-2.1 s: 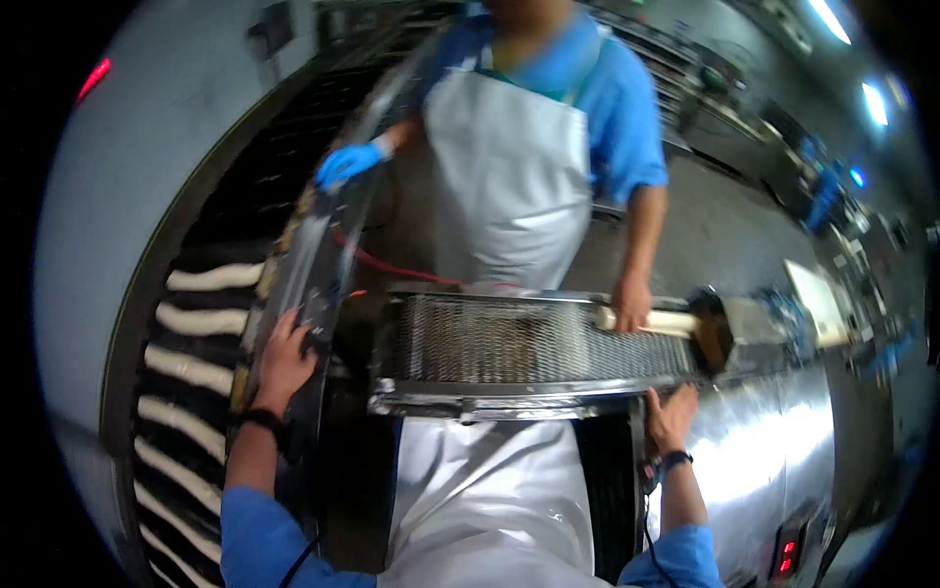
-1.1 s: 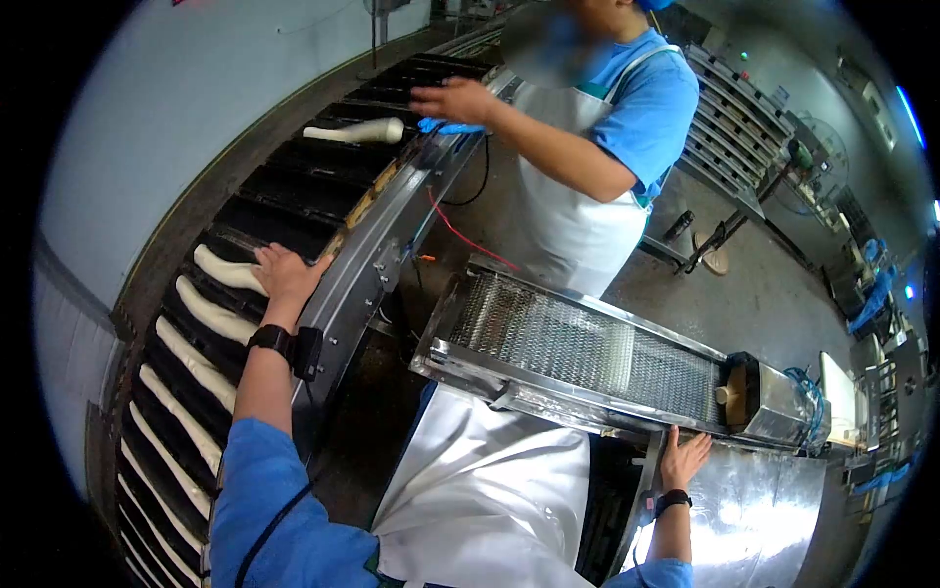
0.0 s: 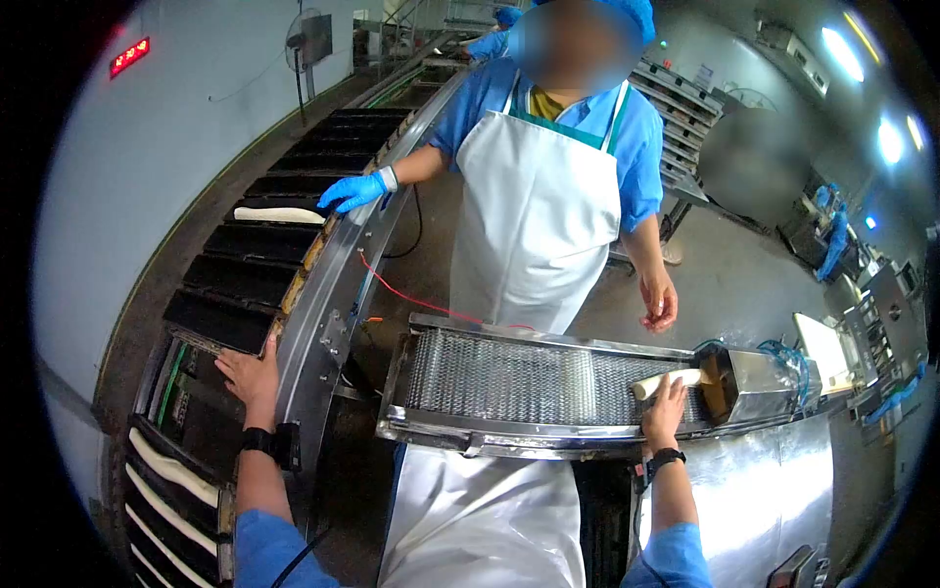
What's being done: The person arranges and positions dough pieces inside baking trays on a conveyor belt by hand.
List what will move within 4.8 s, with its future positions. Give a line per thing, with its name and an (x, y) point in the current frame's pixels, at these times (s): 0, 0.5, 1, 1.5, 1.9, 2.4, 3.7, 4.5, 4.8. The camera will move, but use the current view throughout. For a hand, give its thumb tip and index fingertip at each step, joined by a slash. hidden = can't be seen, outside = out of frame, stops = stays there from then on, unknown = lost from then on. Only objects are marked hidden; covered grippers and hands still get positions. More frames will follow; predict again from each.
long white dough piece: (668, 382) (650, 393) (380, 271) (219, 330) stops
black multi-slot baking tray: (261, 245) (247, 253) (236, 262) (244, 254) (265, 240) (258, 243) (266, 236) (267, 238) (257, 237)
right hand: (658, 405)/(667, 375) (632, 406)/(632, 394) (563, 177)/(548, 170) (531, 377)/(532, 337) (651, 459)/(687, 444) (654, 438)/(691, 432) (677, 417)/(701, 400) (687, 417)/(695, 386) (658, 404)/(656, 375)

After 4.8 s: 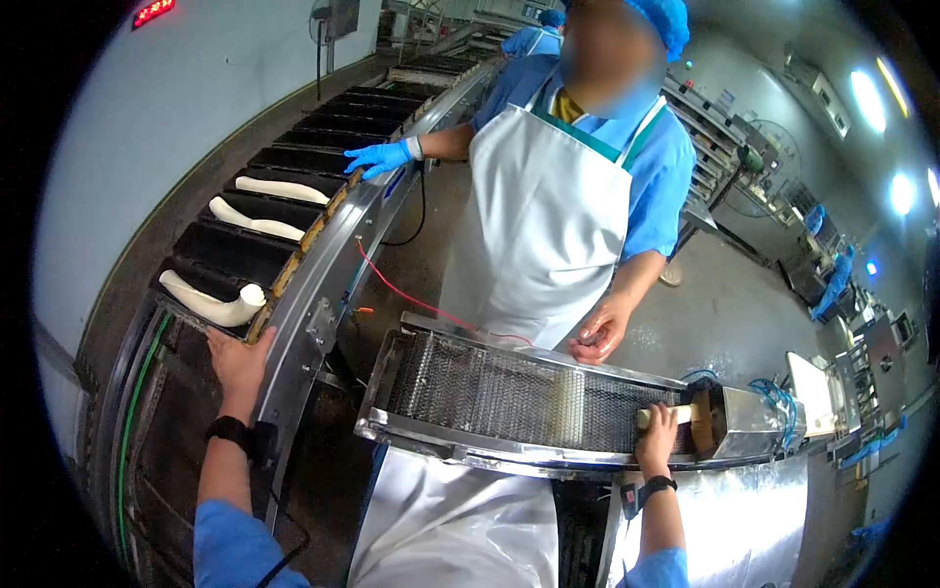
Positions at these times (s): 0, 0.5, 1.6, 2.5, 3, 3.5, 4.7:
long white dough piece: (211, 307) (211, 307) (211, 307) (143, 392) hidden hidden hidden
long white dough piece: (665, 416) (646, 434) (193, 263) (193, 263) (137, 364) (126, 397) (126, 397)
black multi-slot baking tray: (257, 223) (191, 221) (196, 233) (139, 341) stops
left hand: (269, 328)/(210, 321) (231, 321)/(176, 314) (197, 312)/(159, 313) (178, 381)/(164, 381) (161, 365)/(139, 349) (165, 374)/(130, 355) (235, 391)/(202, 319)
right hand: (651, 435)/(653, 406) (621, 440)/(627, 427) (573, 429)/(613, 380) (602, 461)/(597, 450) (554, 467)/(545, 463) (545, 479)/(540, 470) (652, 499)/(661, 474)

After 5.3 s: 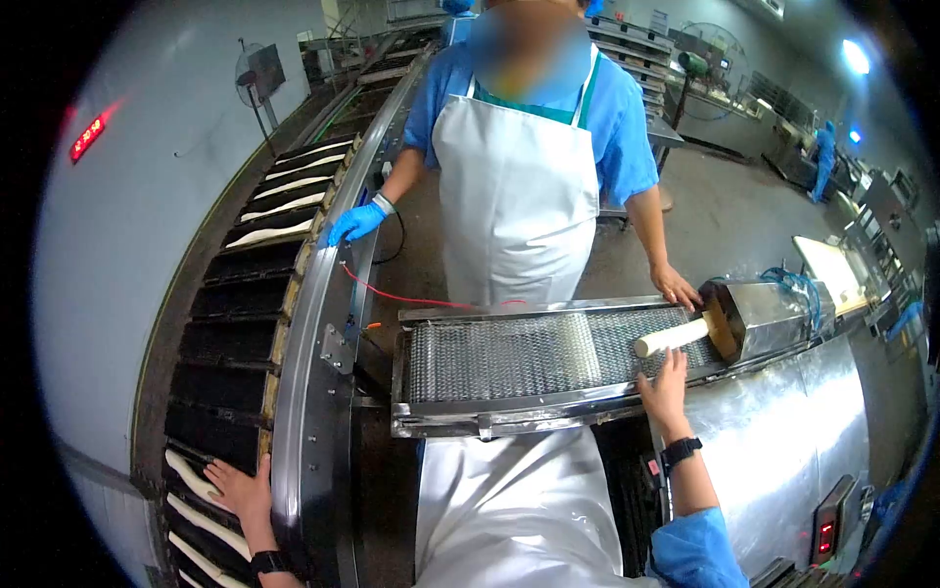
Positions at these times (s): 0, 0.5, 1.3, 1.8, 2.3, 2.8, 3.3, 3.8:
long white dough piece: (671, 337) (665, 344) (590, 387) (228, 329) (223, 409) (221, 421) (229, 426) (228, 409)
black multi-slot baking tray: (228, 345) (236, 370) (235, 301) (235, 301) (235, 301) (235, 301) (240, 340) (248, 320)
left hand: (265, 463)/(209, 462) (270, 470)/(225, 462) (277, 392)/(232, 382) (215, 348)/(225, 346) (261, 402)/(252, 388) (262, 414)/(244, 405) (286, 405)/(262, 423) (279, 389)/(273, 419)
right hand: (643, 378)/(670, 349) (625, 359)/(630, 328) (603, 366)/(603, 347) (299, 277)/(303, 243) (736, 248)/(707, 231) (746, 316)/(730, 303) (657, 357)/(677, 338) (689, 353)/(709, 334)

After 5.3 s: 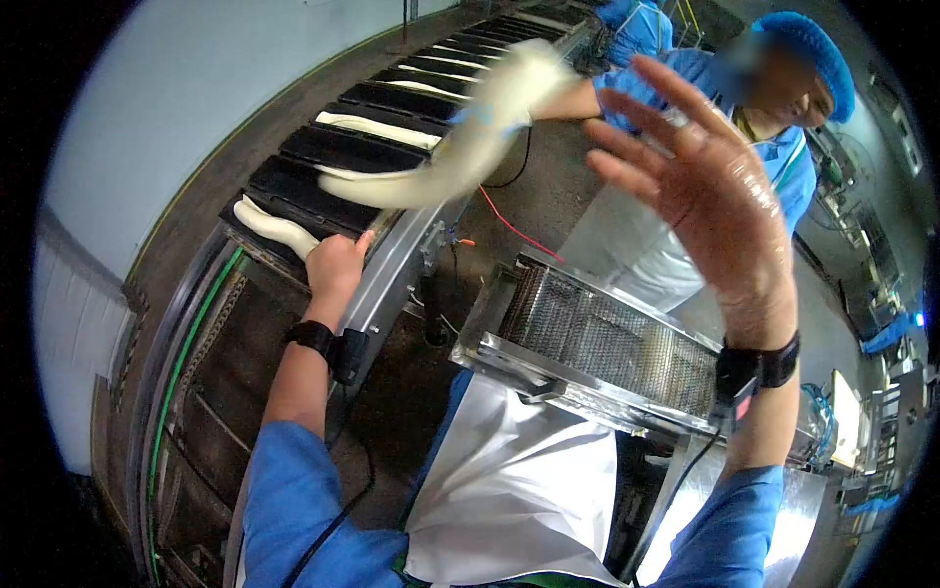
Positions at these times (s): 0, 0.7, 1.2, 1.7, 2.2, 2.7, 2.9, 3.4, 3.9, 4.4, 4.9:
long white dough piece: (286, 235) (305, 231) (301, 248) (182, 321) stops
long white dough piece: (463, 154) (333, 196) (333, 196) (295, 216) (283, 215) (254, 246) (232, 257) (182, 295) stops
long white dough piece: hidden hidden hidden hidden hidden hidden hidden hidden hidden (753, 224) (256, 238)
black multi-slot baking tray: (341, 159) (378, 152) (383, 167) (325, 176) (325, 176) (325, 176) (291, 207) (238, 251) (216, 269) (224, 282) (215, 299)
left hand: (372, 233)/(346, 259) (373, 230)/(343, 254) (370, 234)/(340, 264) (327, 221)/(305, 209) (289, 188)/(275, 221) (299, 235)/(264, 244) (331, 252)/(263, 250) (290, 300)/(224, 291) (288, 305)/(220, 306) (297, 255)/(237, 254) (276, 242)/(245, 254)
right hand: (707, 129)/(640, 72) (700, 481)/(724, 480) (702, 440)/(726, 442) (705, 438)/(724, 443) (698, 449)/(721, 448) (718, 425)/(738, 429) (728, 418)/(748, 418) (748, 411)/(766, 385) (767, 382)/(768, 378) (803, 223)/(789, 198) (678, 180)/(647, 127)

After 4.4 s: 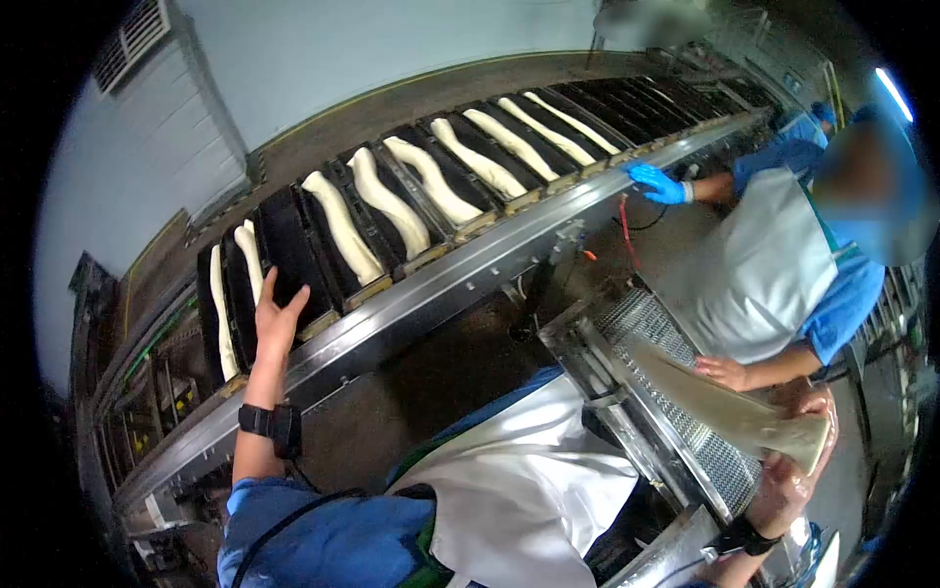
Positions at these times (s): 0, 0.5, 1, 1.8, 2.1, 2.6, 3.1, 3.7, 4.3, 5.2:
long white dough piece: (727, 412) (294, 259) (335, 221) hidden hidden hidden hidden hidden hidden hidden
long white dough piece: hidden hidden hidden hidden hidden hidden hidden hidden (790, 449) (787, 426)
black multi-slot baking tray: (617, 115) (617, 115) (617, 115) (617, 115) (617, 115) (617, 115) (599, 120) (622, 110) (628, 109) (638, 110)
left hand: (306, 289)/(274, 270) (301, 271)/(287, 265) (318, 232)/(310, 211) (598, 166)/(567, 145) (586, 173)/(553, 157) (593, 171)/(560, 165) (596, 164)/(556, 142) stops
right hand: (771, 454)/(791, 400) (613, 339)/(591, 266) (723, 336)/(720, 314) (738, 468)/(757, 482) (749, 446)/(766, 471) unknown

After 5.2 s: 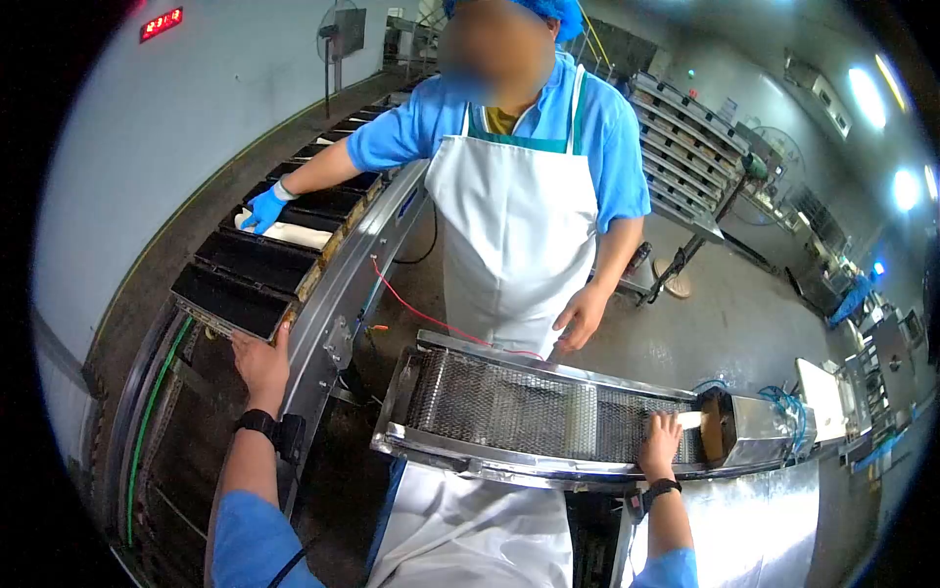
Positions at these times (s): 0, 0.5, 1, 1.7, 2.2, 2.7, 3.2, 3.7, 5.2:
long white dough piece: (677, 422) (666, 434) (453, 279) (226, 284) (226, 284) (226, 284) (206, 302) (181, 332) (126, 436)
black multi-slot baking tray: (279, 235) (249, 246) (246, 243) (242, 220) (288, 192) (251, 221) (194, 253) stops
left hand: (284, 328)/(233, 330) (284, 324)/(233, 327) (284, 326)/(232, 328) (254, 307)/(212, 319) (270, 277)/(234, 290) (269, 296)/(230, 310) (223, 287)/(187, 295) (200, 325)/(198, 326) (128, 409)/(121, 408)
right hand: (645, 443)/(653, 416) (643, 446)/(648, 435) (514, 245)/(490, 216) (621, 449)/(641, 428) unknown

